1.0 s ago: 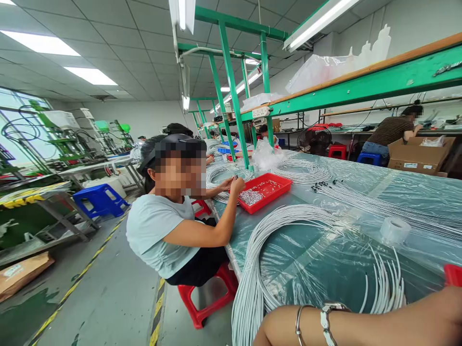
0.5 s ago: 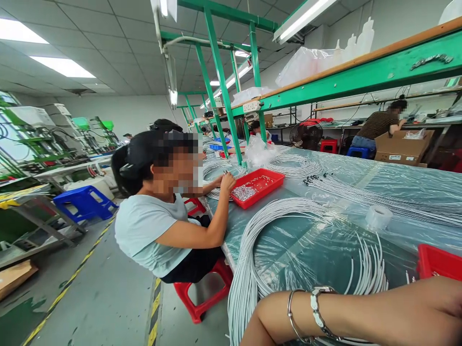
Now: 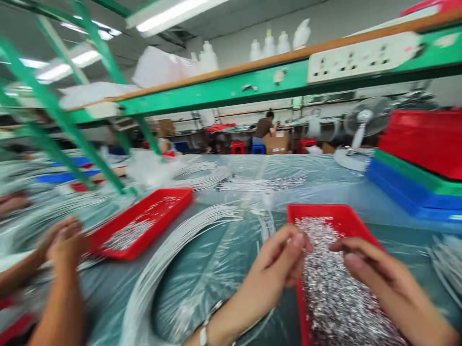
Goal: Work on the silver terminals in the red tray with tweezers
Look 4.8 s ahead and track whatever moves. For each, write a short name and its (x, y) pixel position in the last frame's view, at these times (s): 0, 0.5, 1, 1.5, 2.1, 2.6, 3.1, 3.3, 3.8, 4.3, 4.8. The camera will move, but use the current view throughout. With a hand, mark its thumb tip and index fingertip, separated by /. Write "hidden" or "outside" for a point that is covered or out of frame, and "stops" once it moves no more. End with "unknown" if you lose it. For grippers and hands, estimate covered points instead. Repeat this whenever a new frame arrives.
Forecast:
small dark metal snips: (355, 254) (371, 273) (365, 281) (371, 287) (377, 288) (377, 289) (375, 289) (376, 288) (378, 292) (396, 286) (403, 299)
white cable with foil tip: hidden (323, 253) (336, 267) (336, 270) (342, 281) (345, 284) (345, 284) (346, 284) (348, 288) (349, 296) (358, 307)
left hand: (309, 235)/(315, 255) (327, 253)/(334, 278) (342, 266)/(336, 299) (338, 265)/(327, 299) (345, 274)/(342, 308) (353, 278)/(344, 312) (358, 280)/(363, 318) (361, 282)/(377, 313) (359, 283)/(358, 325) (349, 286)/(340, 337) (353, 301)/outside
right hand: (349, 257)/(337, 243) (344, 267)/(331, 264) (342, 283)/(329, 272) (344, 289)/(334, 279) (349, 289)/(331, 267) (347, 292)/(331, 268) (341, 288)/(335, 288) (343, 292)/(330, 278) (349, 295)/(343, 304) (365, 295)/(349, 276) (358, 308)/(364, 311)

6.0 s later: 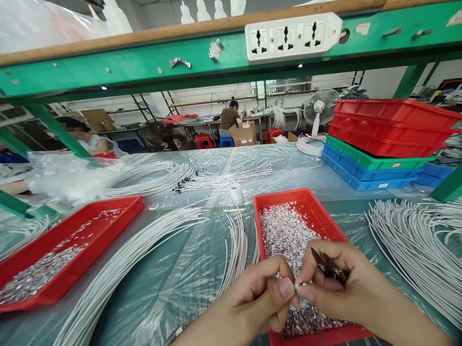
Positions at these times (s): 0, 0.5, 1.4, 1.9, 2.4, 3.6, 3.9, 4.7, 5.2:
small dark metal snips: (329, 267) (328, 263) (321, 262) (324, 262) (322, 251) (325, 252) (324, 254) (333, 245) (329, 276)
white cable with foil tip: (297, 286) (299, 281) (291, 277) (289, 268) (289, 260) (289, 262) (288, 265) (284, 273) (280, 271)
left hand: (299, 280)/(289, 305) (299, 273)/(295, 299) (294, 271)/(280, 297) (292, 276)/(284, 276) (292, 260)/(286, 279) (290, 256)/(293, 284) (286, 257)/(289, 292) (286, 270)/(291, 285) (276, 277)/(287, 276)
right hand: (294, 291)/(303, 289) (300, 296)/(310, 282) (290, 280)/(302, 281) (292, 263)/(296, 271) (290, 257)/(297, 267) (292, 259)/(299, 269) (292, 258)/(298, 266) (299, 245)/(302, 259) (293, 268)/(297, 276)

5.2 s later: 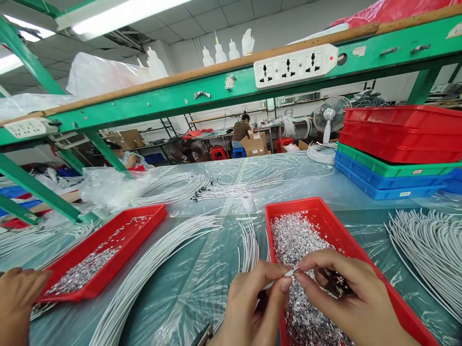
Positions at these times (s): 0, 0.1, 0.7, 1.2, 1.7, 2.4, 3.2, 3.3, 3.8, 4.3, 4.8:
small dark metal snips: (334, 282) (341, 290) (339, 302) (337, 296) (307, 268) (308, 270) (324, 272) (333, 281) (336, 294) (332, 294) (336, 288)
white cable with foil tip: (288, 275) (291, 277) (293, 275) (294, 273) (278, 261) (283, 266) (279, 265) (282, 267) (291, 274) stops
left hand: (284, 281)/(295, 282) (287, 285)/(294, 281) (288, 284)/(296, 277) (291, 281)/(300, 280) (284, 262)/(279, 282) (286, 268)/(284, 289) (277, 266)/(281, 280) (280, 268)/(285, 284) (289, 276)/(293, 296) (288, 280)/(297, 291) (284, 280)/(296, 279)
right hand: (300, 273)/(302, 279) (302, 278)/(304, 282) (304, 278)/(301, 279) (300, 275)/(303, 283) (300, 271)/(285, 262) (295, 271)/(288, 267) (297, 271)/(292, 256) (299, 272)/(298, 265) (302, 276)/(300, 275) (298, 277)/(302, 281) (303, 276)/(306, 286)

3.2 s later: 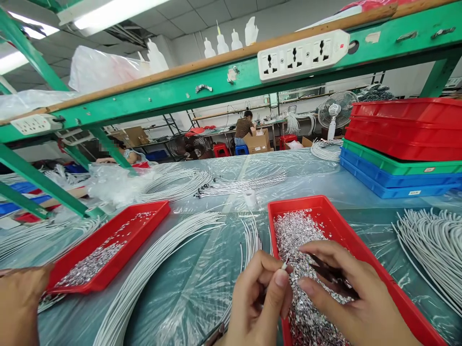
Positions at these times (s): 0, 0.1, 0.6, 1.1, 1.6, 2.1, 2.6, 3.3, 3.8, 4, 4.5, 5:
small dark metal snips: (332, 276) (342, 286) (345, 300) (341, 300) (345, 293) (339, 282) (344, 290) (341, 291) (342, 301) (344, 302) (344, 306) (351, 305)
white cable with foil tip: (284, 267) (287, 269) (296, 276) (299, 275) (298, 275) (294, 268) (294, 267) (299, 277) (295, 274) (295, 275) (297, 276) (304, 282)
left hand: (282, 268)/(286, 282) (285, 270)/(289, 287) (294, 278)/(298, 298) (293, 282)/(301, 293) (289, 281)/(301, 281) (283, 273)/(294, 268) (288, 276)/(296, 276) (292, 281)/(302, 282) (289, 279)/(298, 280) (290, 283)/(301, 283) stops
right hand: (302, 273)/(297, 258) (304, 275)/(304, 267) (307, 279)/(306, 278) (304, 280)/(308, 285) (309, 279)/(313, 290) (307, 282)/(307, 290) (305, 271)/(304, 274) (307, 274)/(305, 274) (308, 276)/(305, 277) (308, 280)/(304, 280) (309, 283)/(305, 283) (308, 284)/(311, 291)

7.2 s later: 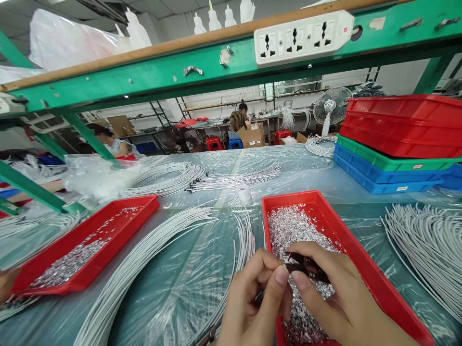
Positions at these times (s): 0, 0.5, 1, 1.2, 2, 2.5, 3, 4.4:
small dark metal snips: (308, 267) (310, 269) (312, 270) (315, 273) (349, 268) (343, 298) (342, 298) (333, 266)
white cable with foil tip: (284, 265) (287, 266) (290, 268) (292, 274) (282, 263) (292, 271) (293, 271) (297, 271)
left hand: (289, 265)/(285, 292) (289, 267)/(287, 295) (291, 267)/(290, 294) (293, 274)/(295, 296) (277, 264)/(283, 281) (289, 271)/(290, 295) (288, 277)/(295, 288) (288, 275)/(294, 269)
right hand: (298, 270)/(288, 264) (300, 273)/(292, 270) (304, 273)/(293, 282) (300, 272)/(290, 275) (308, 265)/(306, 250) (307, 276)/(302, 277) (306, 275)/(302, 275) (291, 279)/(303, 274)

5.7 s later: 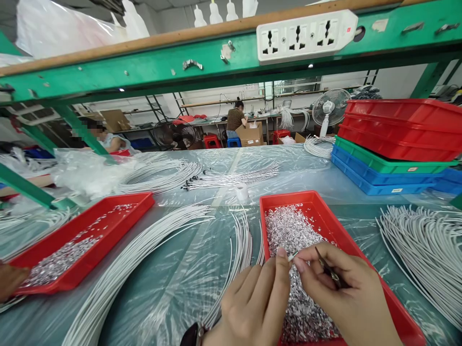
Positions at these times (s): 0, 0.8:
small dark metal snips: (329, 270) (315, 249)
white cable with foil tip: (292, 258) (284, 243)
left hand: (281, 271)/(287, 256) (278, 257)/(283, 245)
right hand: (298, 260)/(298, 272) (293, 248)/(299, 259)

